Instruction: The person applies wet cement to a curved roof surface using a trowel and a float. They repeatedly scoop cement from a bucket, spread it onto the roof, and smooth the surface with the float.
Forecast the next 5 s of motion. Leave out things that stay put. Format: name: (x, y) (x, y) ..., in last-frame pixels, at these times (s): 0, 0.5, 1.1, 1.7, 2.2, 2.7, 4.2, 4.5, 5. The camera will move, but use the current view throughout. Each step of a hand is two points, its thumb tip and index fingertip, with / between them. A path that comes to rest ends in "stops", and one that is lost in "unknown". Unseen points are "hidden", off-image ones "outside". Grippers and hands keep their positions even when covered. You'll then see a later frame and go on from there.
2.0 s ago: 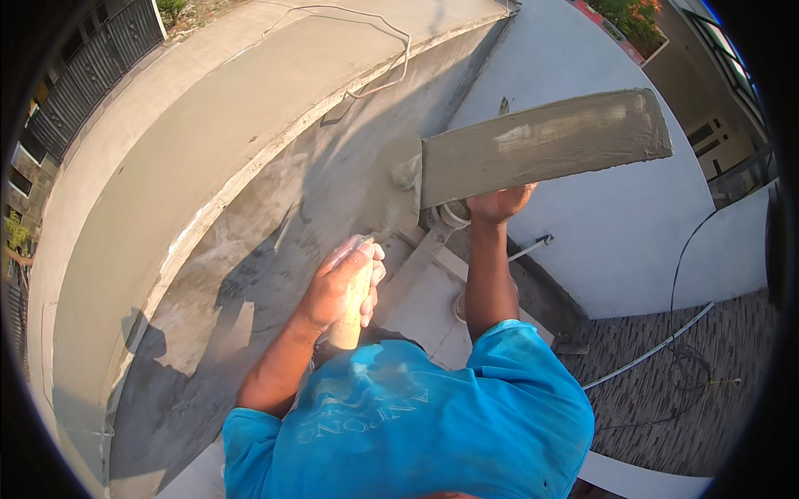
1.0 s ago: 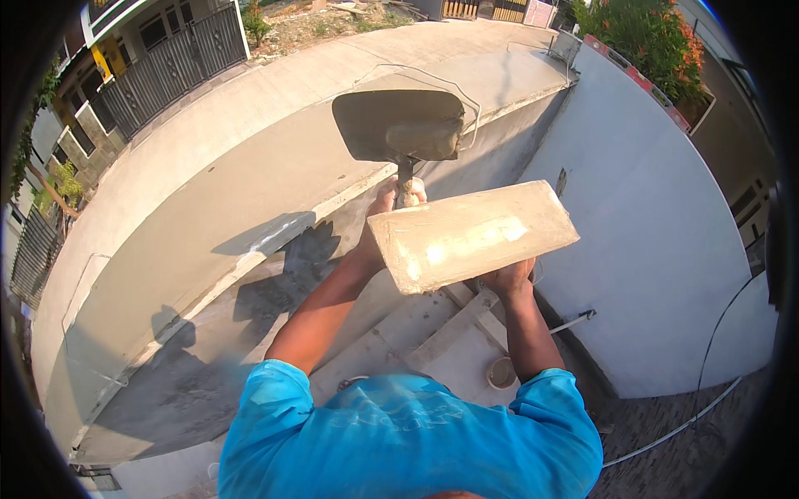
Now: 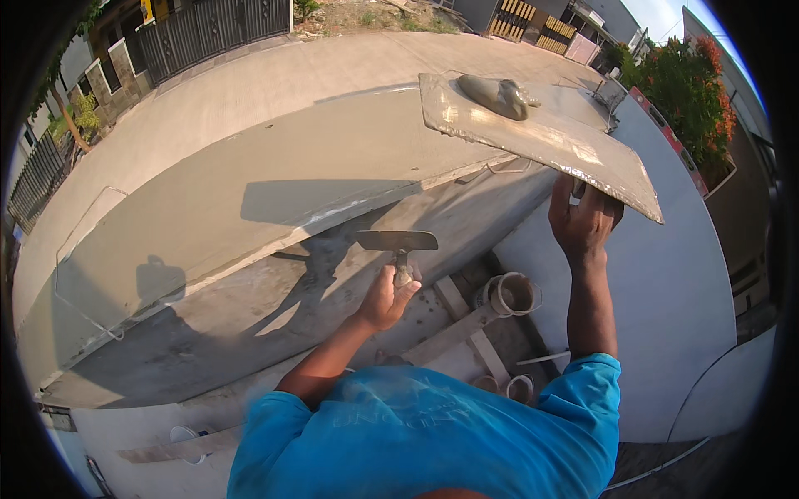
wooden-handled cement trowel: (398, 247) (289, 332) (289, 334) (291, 336) (287, 338) (285, 336) (280, 351) (285, 349) (293, 351)
long white plastering float: (543, 140) (451, 107) (458, 125) (474, 124) (457, 130) (474, 128) (363, 162) (431, 136) (429, 129)
left hand: (413, 285)/(404, 271) (306, 358)/(302, 353) (302, 364)/(300, 360) (302, 370)/(299, 363) (299, 372)/(297, 366) (297, 372)/(295, 367) (285, 385)/(285, 380) (292, 384)/(291, 378) (300, 387)/(295, 380)
right hand: (549, 172)/(566, 154) (456, 102)/(470, 112) (454, 106)/(467, 116) (471, 102)/(476, 116) (449, 109)/(464, 116) (466, 105)/(478, 119) (350, 132)/(376, 140) (425, 111)/(446, 124) (421, 102)/(437, 120)

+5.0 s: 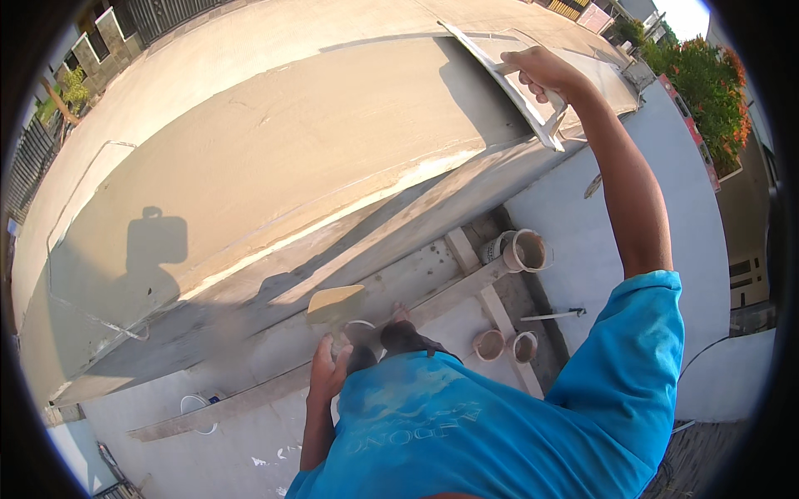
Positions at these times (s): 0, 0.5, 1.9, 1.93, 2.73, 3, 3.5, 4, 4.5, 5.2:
wooden-handled cement trowel: (336, 309) (331, 318) (562, 258) (566, 255) (555, 232) (545, 167) (530, 180) (464, 196) (413, 271) (364, 309)
long white plastering float: (506, 85) (315, 135) (593, 232) (587, 232) (539, 253) (611, 254) (564, 243) (558, 249) (530, 111) (566, 91)
left hand: (345, 349)/(337, 341) (337, 356)/(334, 347) (540, 283)/(533, 300) (544, 280)/(536, 298) (534, 263)/(531, 274) (529, 238)/(527, 224) (536, 187)/(547, 184) (485, 215)/(489, 195) (429, 296)/(423, 279) (391, 326)/(383, 314)
right hand: (502, 57)/(513, 77) (288, 89)/(315, 107) (569, 258)/(571, 243) (563, 257)/(567, 244) (545, 248)/(543, 248) (599, 256)/(587, 254) (562, 240)/(593, 237) (564, 240)/(597, 228) (565, 131)/(560, 119) (571, 74)/(569, 86)

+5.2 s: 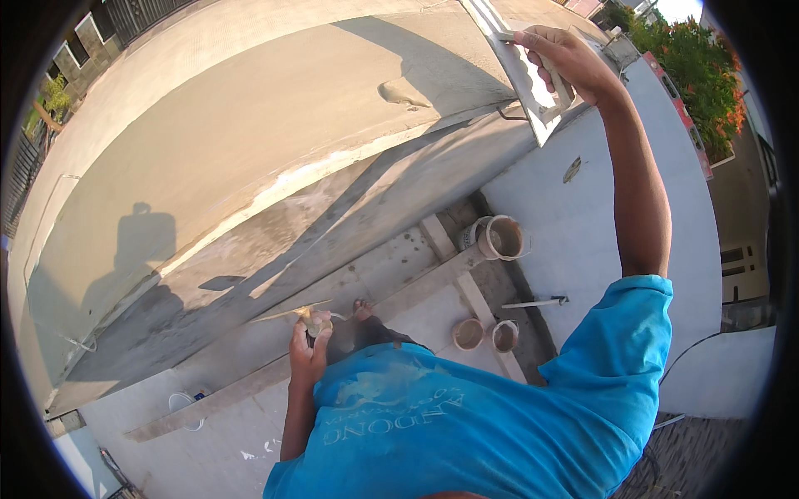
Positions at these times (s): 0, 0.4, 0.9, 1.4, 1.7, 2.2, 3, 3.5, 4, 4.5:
wooden-handled cement trowel: (298, 313) (283, 327) (244, 340) (247, 355) (240, 367) (211, 386) (106, 400) (53, 380) hidden (42, 309)
long white plastering float: (514, 62) (484, 57) (354, 99) (465, 50) (449, 54) (192, 149) (70, 252) (222, 148) (430, 213) (478, 249)
bent metal rod clamp: (29, 287) (29, 287) (29, 287) (29, 287) (29, 287) (29, 287) (29, 287) (29, 287) hidden (89, 208)
left hand: (326, 331)/(319, 318) (302, 347)/(298, 333) (264, 361)/(260, 348) (261, 369)/(256, 358) (257, 378)/(249, 370) (227, 391)/(214, 385) (155, 414)/(132, 396) (90, 381)/(85, 377) (64, 337)/(58, 330) (121, 348)/(109, 344)
right hand: (518, 41)/(521, 56) (477, 29)/(482, 43) (351, 62)/(361, 72) (454, 18)/(465, 36) (442, 31)/(452, 52) (152, 116)/(193, 122) (48, 227)/(47, 239) (212, 143)/(213, 130) (399, 208)/(391, 175) (460, 256)/(466, 221)

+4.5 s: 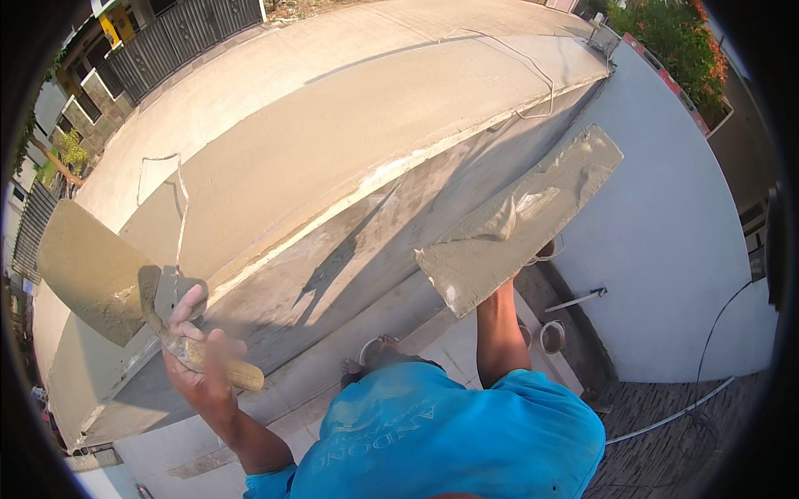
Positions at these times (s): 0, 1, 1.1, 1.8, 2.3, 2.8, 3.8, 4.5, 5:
wooden-handled cement trowel: (122, 293) (483, 239) (472, 248) (404, 204) (242, 215) (177, 337) (175, 446) (186, 460) (168, 448)
long white plastering float: (522, 222) (510, 246) (549, 238) (488, 242) (426, 141) (139, 249) (152, 255) (144, 305) (83, 355)
bent metal rod clamp: (185, 206) (187, 228) stops
left hand: (218, 332)/(202, 330) (454, 320)/(458, 300) (448, 320)/(450, 304) (413, 330)/(403, 301) (352, 301)/(321, 290) (274, 359)/(239, 361) (198, 411)/(194, 420) (208, 430)/(204, 436) (178, 422)/(172, 426)
right hand: (509, 230)/(508, 203) (502, 254)/(510, 238) (534, 259)/(531, 237) (497, 250)/(488, 251) (423, 224)/(456, 189) (187, 270)/(173, 244) (121, 232)/(156, 228) (113, 291)/(140, 275) (58, 344)/(75, 334)

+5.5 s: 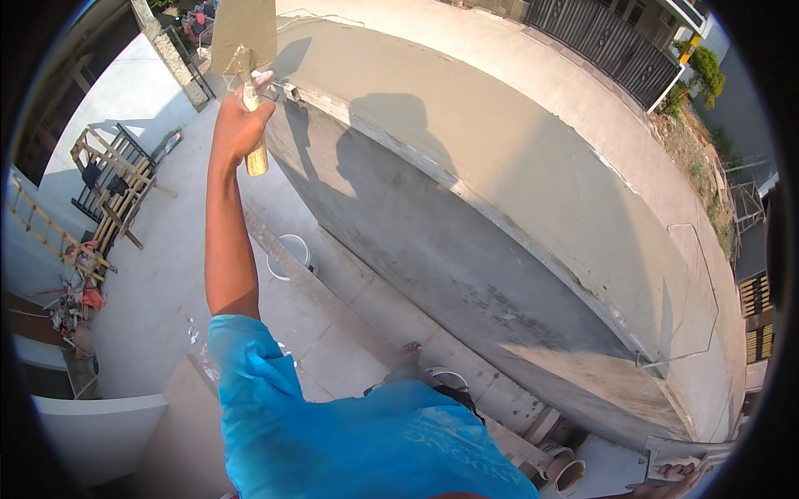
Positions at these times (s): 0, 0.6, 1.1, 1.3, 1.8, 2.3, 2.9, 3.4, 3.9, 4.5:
wooden-handled cement trowel: (246, 56) (304, 26) outside (412, 22) (584, 421) (604, 389) (595, 397) (616, 473) (595, 450) (562, 428)
long white plastering float: hidden hidden outside (516, 493) (530, 487) outside outside (600, 484) (587, 458) (557, 436)
bent metal rod clamp: (285, 27) (284, 31) (357, 21) (471, 48) stops
left hand: (269, 107)/(270, 85) (294, 63)/(289, 62) (308, 22)/(319, 2) (426, 136)/(445, 86) (564, 433)/(568, 434) (585, 390)/(584, 392) (583, 403)/(582, 403) (603, 475)/(601, 477) (589, 454)/(588, 454) (565, 444)/(563, 433)

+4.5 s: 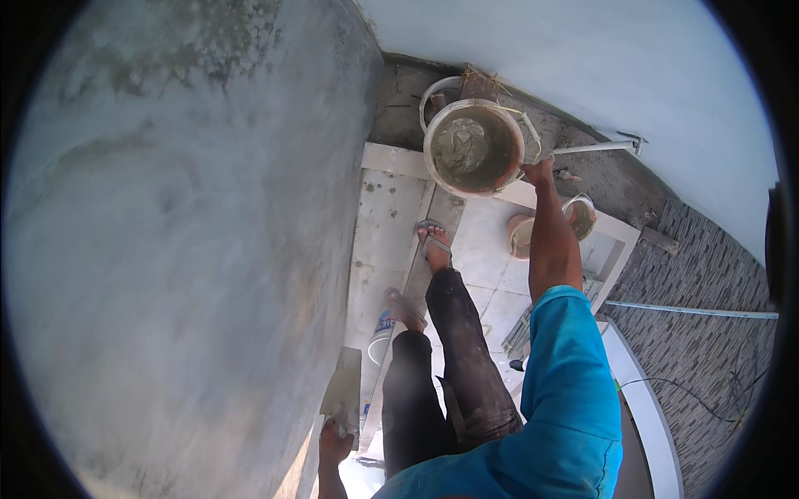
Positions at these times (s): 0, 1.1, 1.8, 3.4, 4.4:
wooden-handled cement trowel: (340, 393) (391, 432) (469, 422) (455, 470) (365, 476)
long white plastering float: (353, 402) (419, 434) (481, 410) (450, 465) (379, 475)
cement bucket with handle: (473, 148) (350, 322) (351, 414) (336, 445) (342, 437)
left hand: (351, 435)/(342, 422) (422, 438)/(420, 435) (477, 416)/(487, 411) (450, 466)/(450, 462) (380, 479)/(380, 475)
right hand: (515, 160)/(543, 154) (338, 339)/(349, 322) (343, 434)/(346, 422) (316, 470)/(319, 461) (333, 445)/(333, 439)

